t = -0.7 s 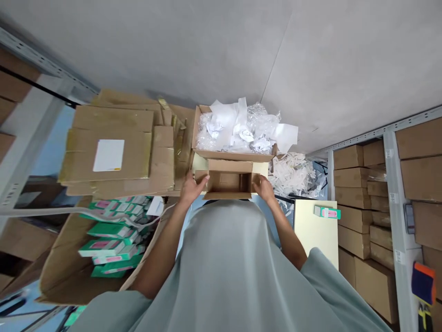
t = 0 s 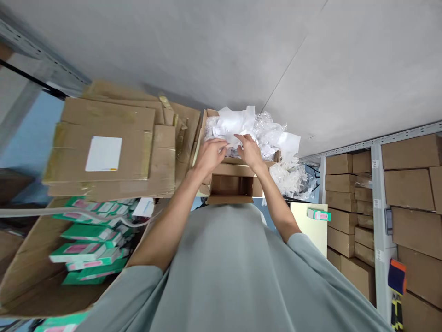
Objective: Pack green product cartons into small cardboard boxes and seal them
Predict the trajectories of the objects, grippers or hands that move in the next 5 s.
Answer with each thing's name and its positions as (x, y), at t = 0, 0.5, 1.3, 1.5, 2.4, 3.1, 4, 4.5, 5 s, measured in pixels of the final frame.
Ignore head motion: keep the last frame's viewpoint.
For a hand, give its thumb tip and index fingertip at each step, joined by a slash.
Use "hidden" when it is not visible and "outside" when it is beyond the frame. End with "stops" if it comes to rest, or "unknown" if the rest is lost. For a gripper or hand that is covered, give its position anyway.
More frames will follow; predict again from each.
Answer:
small white wrap piece: (232, 142) (225, 165) (238, 183) stops
crumpled paper ball: hidden hidden hidden hidden hidden (233, 146) (226, 171) (222, 185) (232, 184)
left hand: (225, 148)/(231, 146) (220, 161)/(225, 159) (224, 164)/(229, 162) (218, 147)/(222, 141) (221, 153)/(224, 147) (229, 152)/(229, 145) (214, 155)/(218, 148) (215, 177)/(218, 175) (219, 165)/(223, 161)
right hand: (241, 146)/(233, 134) (233, 167)/(229, 159) (245, 160)/(241, 157) (235, 136)/(232, 130) (234, 131)/(236, 125) (238, 138)/(234, 135) (242, 152)/(240, 151) (228, 179)/(229, 177) (248, 144)/(251, 136)

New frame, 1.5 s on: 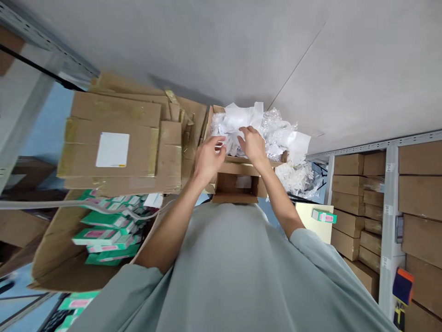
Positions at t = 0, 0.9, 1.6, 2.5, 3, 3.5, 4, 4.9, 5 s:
small white wrap piece: (243, 183) (243, 183) (243, 183) (243, 183) (243, 183) (243, 183) (244, 184) (246, 185) (253, 189)
crumpled paper ball: hidden hidden (239, 145) (231, 171) (227, 185) (238, 185) (232, 183) (225, 181) (231, 181)
crumpled paper ball: (256, 139) (256, 139) (256, 139) (256, 139) (256, 139) (258, 139) (233, 184) (235, 185) (242, 187)
left hand: (224, 145)/(228, 140) (227, 152)/(230, 145) (235, 150)/(235, 143) (220, 155)/(224, 147) (220, 177)/(224, 174) (225, 165)/(229, 161) (210, 180)/(213, 175) (211, 182)/(209, 182) (217, 184)/(214, 184)
right hand: (242, 134)/(238, 127) (241, 128)/(243, 121) (245, 136)/(241, 133) (248, 152)/(247, 151) (234, 178)/(234, 176) (255, 142)/(258, 133) (229, 188)/(233, 177) (266, 192)/(266, 194) (271, 199)/(271, 201)

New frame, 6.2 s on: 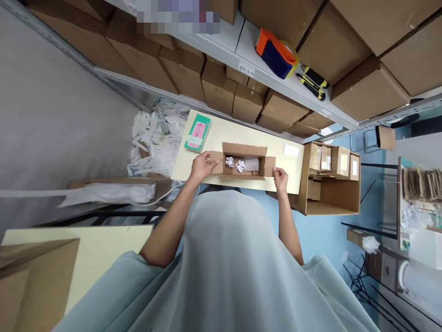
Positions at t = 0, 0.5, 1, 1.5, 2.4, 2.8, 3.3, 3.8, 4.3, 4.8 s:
small cardboard box: (243, 163) (244, 162) (244, 163) (244, 163) (244, 163) (244, 163) (245, 166) (186, 209) (79, 314) (74, 311)
green product carton: (198, 133) (198, 133) (199, 129) (249, 153) (244, 165) (245, 161) (244, 165) (189, 203) (94, 296) (93, 294)
left hand: (219, 161)/(215, 157) (213, 147)/(207, 140) (203, 144)/(191, 136) (233, 161)/(241, 146) (233, 168)/(240, 159) (213, 153)/(206, 148) (215, 160)/(213, 163) (142, 228)/(143, 231) outside outside
right hand: (273, 165)/(272, 169) (273, 170)/(274, 173) (274, 156)/(273, 160) (265, 163)/(267, 140) (256, 169)/(251, 162) (271, 167)/(271, 166) (269, 170)/(268, 174) (219, 193)/(226, 191) (75, 287)/(98, 274) outside

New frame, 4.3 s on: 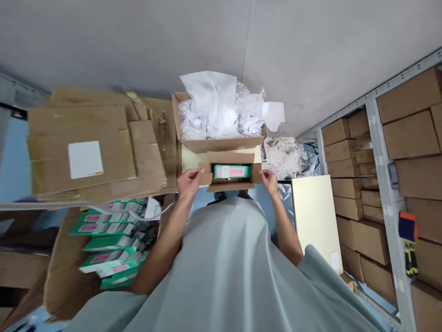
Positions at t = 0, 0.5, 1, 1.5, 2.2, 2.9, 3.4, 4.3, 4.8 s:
clear bubble wrap piece: (250, 104) (250, 104) (249, 104) (226, 130) (215, 128) (177, 138) (220, 167) (224, 170) (225, 170)
white packing sheet: (274, 114) (274, 114) (274, 114) (274, 114) (247, 108) (210, 119) (214, 116) stops
left hand: (205, 169)/(201, 172) (196, 150)/(193, 149) (213, 140)/(215, 139) (222, 138)/(213, 123) (211, 139)/(202, 128) (184, 148)/(167, 138) (211, 174)/(207, 161) (217, 173)/(221, 172) (197, 171)/(191, 164)
right hand: (259, 171)/(259, 175) (254, 131)/(258, 128) (250, 98)/(253, 95) (249, 117)/(251, 108) (248, 120)/(243, 118) (226, 109)/(223, 99) (232, 163)/(229, 163) (231, 173)/(229, 168) (250, 165)/(252, 163)

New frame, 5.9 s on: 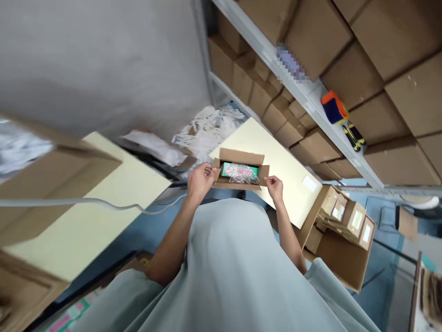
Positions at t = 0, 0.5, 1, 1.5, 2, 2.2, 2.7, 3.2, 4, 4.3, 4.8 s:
small cardboard box: (240, 171) (276, 165) (274, 163) (275, 163) (276, 163) (275, 166) (282, 165) (284, 164) (304, 142) stops
green product carton: (240, 171) (273, 167) (272, 166) (273, 166) (273, 166) hidden hidden hidden hidden hidden hidden
orange and blue tape dispenser: (334, 108) (334, 108) (334, 108) (334, 108) (334, 108) (334, 108) (334, 108) (334, 108) (329, 105) (321, 122) (300, 147)
clear bubble wrap piece: (241, 174) (274, 169) (272, 166) (274, 166) (274, 166) hidden hidden hidden hidden hidden hidden
left hand: (214, 170)/(213, 172) (258, 156)/(256, 157) (262, 170)/(266, 163) (260, 162)/(260, 161) (259, 162)/(264, 143) (261, 162)/(264, 158) (265, 159)/(265, 159) (268, 160)/(268, 161) (313, 121)/(317, 123) (300, 135)/(300, 136) (289, 157)/(289, 156)
right hand: (265, 177)/(266, 182) (287, 180)/(285, 183) (266, 182)/(272, 179) (281, 181)/(281, 180) (280, 176)/(292, 168) (279, 175)/(280, 175) (287, 176)/(285, 175) (288, 175)/(287, 173) (327, 113)/(331, 109) (315, 126)/(315, 126) (298, 150)/(291, 152)

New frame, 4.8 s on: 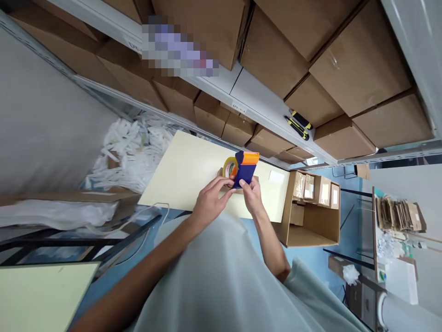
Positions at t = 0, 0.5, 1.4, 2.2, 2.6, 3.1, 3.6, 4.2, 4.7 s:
orange and blue tape dispenser: (242, 170) (236, 185) (250, 186) (249, 190) (246, 195) (252, 202) (253, 200) (250, 182) (243, 183)
left hand: (233, 188)/(233, 185) (224, 175)/(226, 169) (234, 193)/(241, 188) (230, 194)/(241, 187) (228, 196)/(237, 189) (221, 213)/(233, 212) (222, 205)/(228, 206) (215, 179)/(212, 181) (211, 180)/(210, 181)
right hand: (239, 178)/(236, 175) (230, 200)/(236, 191) (241, 201)/(248, 192) (237, 206)/(246, 196) (238, 212)/(245, 201) (250, 211)/(251, 211) (249, 212)/(251, 208) (250, 188)/(255, 187) (244, 189)/(245, 188)

